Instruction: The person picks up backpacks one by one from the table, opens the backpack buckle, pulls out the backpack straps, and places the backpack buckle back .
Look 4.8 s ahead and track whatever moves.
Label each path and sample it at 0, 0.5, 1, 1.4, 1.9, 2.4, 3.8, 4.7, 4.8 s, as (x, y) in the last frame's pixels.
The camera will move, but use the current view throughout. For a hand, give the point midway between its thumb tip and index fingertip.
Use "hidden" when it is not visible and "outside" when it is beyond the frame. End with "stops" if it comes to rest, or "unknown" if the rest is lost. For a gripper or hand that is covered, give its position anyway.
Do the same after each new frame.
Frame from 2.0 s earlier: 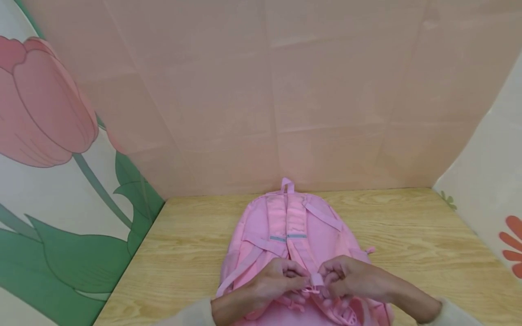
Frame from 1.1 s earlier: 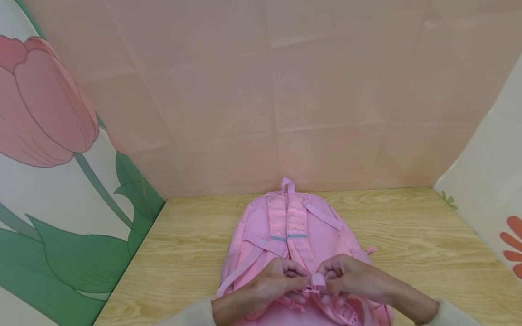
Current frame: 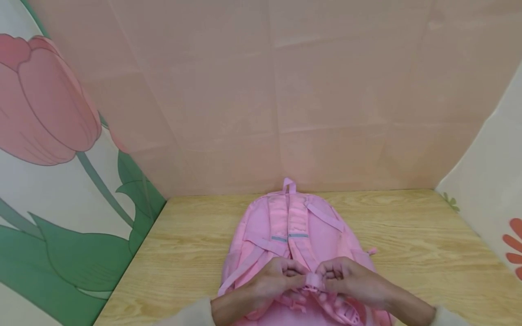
right hand: (328, 288) (330, 289) (330, 287) (331, 288) (328, 284) (327, 286) (338, 294) (334, 291) (332, 291)

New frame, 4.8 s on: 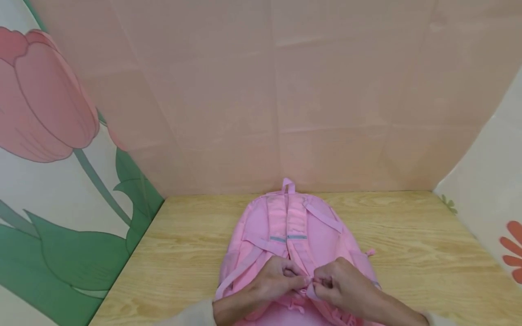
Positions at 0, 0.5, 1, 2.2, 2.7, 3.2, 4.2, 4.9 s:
right hand: (331, 292) (328, 289) (328, 290) (328, 288) (329, 281) (335, 284) (325, 288) (329, 289)

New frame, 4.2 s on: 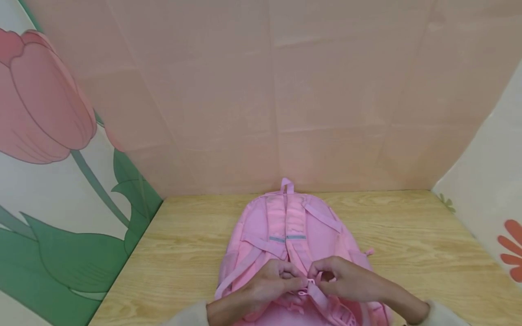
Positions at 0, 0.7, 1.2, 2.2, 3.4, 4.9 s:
pink plastic buckle: (306, 286) (304, 287) (304, 288) (307, 289) (310, 299) (314, 301)
pink backpack chest strap: (317, 292) (317, 292) (319, 292) (321, 293) (327, 292) (327, 288)
left hand: (318, 284) (316, 284) (316, 285) (318, 287) (320, 293) (323, 298)
right hand: (324, 288) (328, 289) (330, 289) (339, 288) (352, 289) (350, 285)

